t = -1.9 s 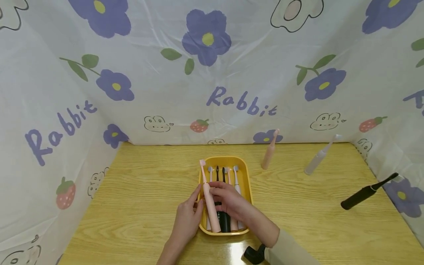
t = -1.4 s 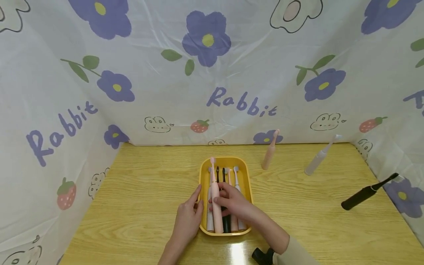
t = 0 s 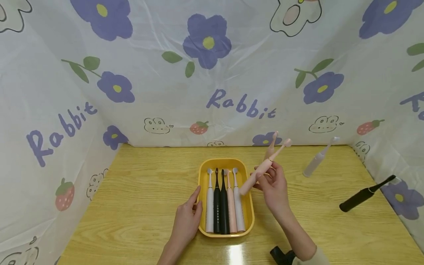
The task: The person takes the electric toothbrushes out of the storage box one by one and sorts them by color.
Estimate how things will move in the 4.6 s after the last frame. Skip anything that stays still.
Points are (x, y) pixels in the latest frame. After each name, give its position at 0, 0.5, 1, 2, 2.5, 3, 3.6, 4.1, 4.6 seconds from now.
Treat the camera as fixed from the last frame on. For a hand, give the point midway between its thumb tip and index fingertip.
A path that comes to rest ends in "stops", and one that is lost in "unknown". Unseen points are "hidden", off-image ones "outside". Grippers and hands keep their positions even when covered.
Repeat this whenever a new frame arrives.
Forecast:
pink electric toothbrush: (262, 169) (277, 164) (274, 164) (273, 160) stops
right hand: (255, 166) (270, 161) (268, 161) (266, 158) (270, 154) (230, 169) (222, 175) (215, 176) (214, 176)

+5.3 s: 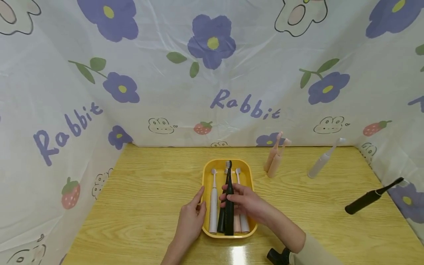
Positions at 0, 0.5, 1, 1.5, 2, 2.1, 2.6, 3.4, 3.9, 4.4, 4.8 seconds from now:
black electric toothbrush: (229, 202) (226, 202) (230, 202) (263, 187) (303, 190) (315, 188) (356, 199) (385, 211) (382, 209) (378, 207) (377, 207)
right hand: (218, 191) (216, 199) (219, 201) (250, 185) (289, 186) (299, 186) (336, 193) (373, 205) (372, 204) (368, 205) (359, 209)

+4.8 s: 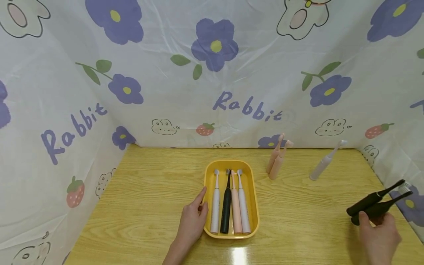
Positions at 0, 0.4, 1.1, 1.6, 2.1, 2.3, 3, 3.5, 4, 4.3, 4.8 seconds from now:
right hand: (361, 211) (386, 204) (294, 194) (237, 196) (231, 188) (230, 184) (226, 172) (228, 170) (230, 182) (230, 193) (230, 215)

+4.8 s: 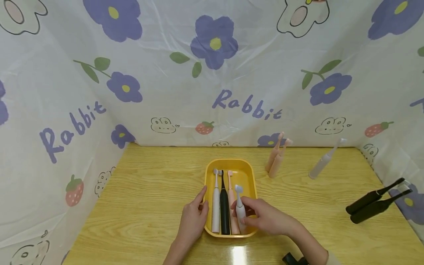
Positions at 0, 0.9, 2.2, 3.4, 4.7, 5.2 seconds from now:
white electric toothbrush: (240, 210) (277, 185) (327, 174) (329, 169) stops
right hand: (229, 213) (263, 184) (313, 168) (318, 166) (294, 162) (239, 180)

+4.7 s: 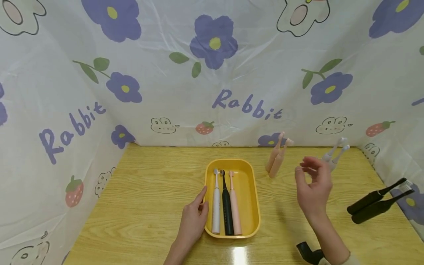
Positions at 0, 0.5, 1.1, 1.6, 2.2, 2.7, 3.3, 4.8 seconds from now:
pink electric toothbrush: (235, 205) (235, 205) (235, 205) (232, 205) (232, 205) (231, 204) (222, 202) (287, 175)
right hand: (294, 162) (239, 181) (230, 184) (226, 183) (227, 183) (222, 188) (213, 205) (275, 173)

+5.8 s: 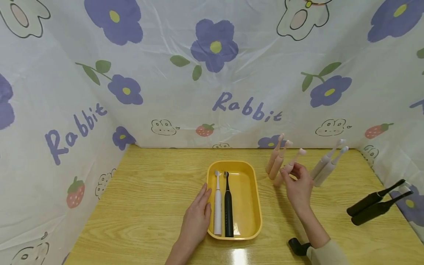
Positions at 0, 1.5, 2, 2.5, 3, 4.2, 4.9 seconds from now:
black electric toothbrush: (228, 207) (228, 207) (228, 207) (228, 207) (227, 208) (231, 208) (244, 196)
right hand: (279, 166) (271, 171) (244, 173) (230, 176) (222, 179) (214, 196) (228, 184)

